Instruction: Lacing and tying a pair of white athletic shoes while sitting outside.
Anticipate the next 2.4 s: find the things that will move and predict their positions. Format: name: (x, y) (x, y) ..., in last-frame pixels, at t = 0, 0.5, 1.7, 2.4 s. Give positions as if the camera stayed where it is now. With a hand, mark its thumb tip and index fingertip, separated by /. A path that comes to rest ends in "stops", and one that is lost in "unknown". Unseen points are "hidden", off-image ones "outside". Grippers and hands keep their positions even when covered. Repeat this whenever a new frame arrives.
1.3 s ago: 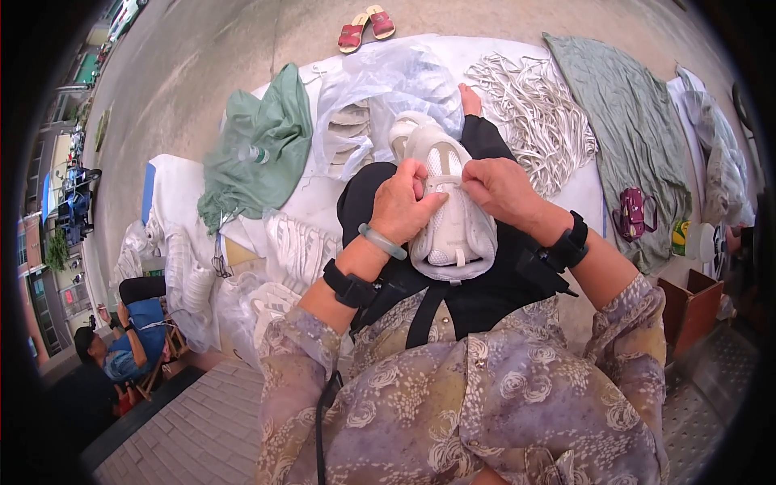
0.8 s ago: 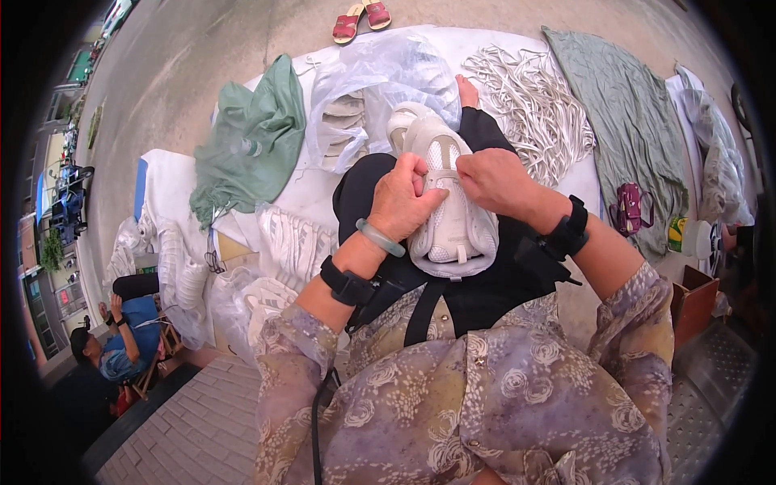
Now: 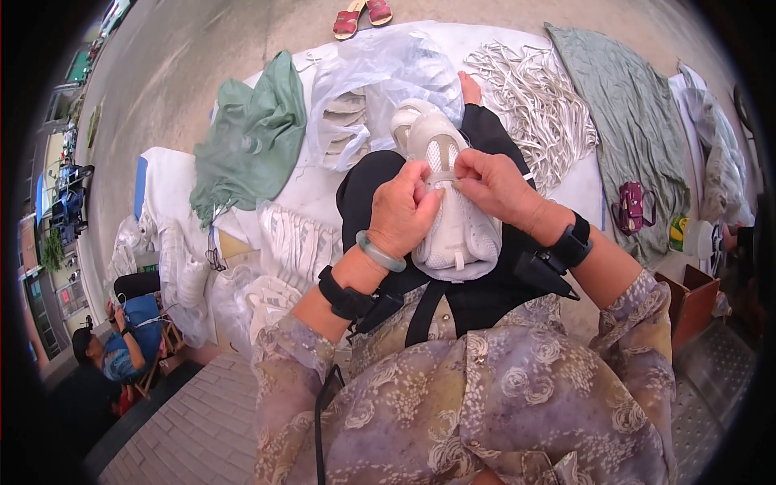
white shoelace: (443, 178) (443, 178) (449, 163) (447, 164)
left hand: (435, 193)/(426, 176) (437, 190)/(430, 174) (434, 172)/(423, 171) (425, 170)/(416, 170)
right hand: (463, 182)/(466, 180) (461, 170)/(457, 166) (453, 174)/(457, 160) (463, 243)/(485, 202)

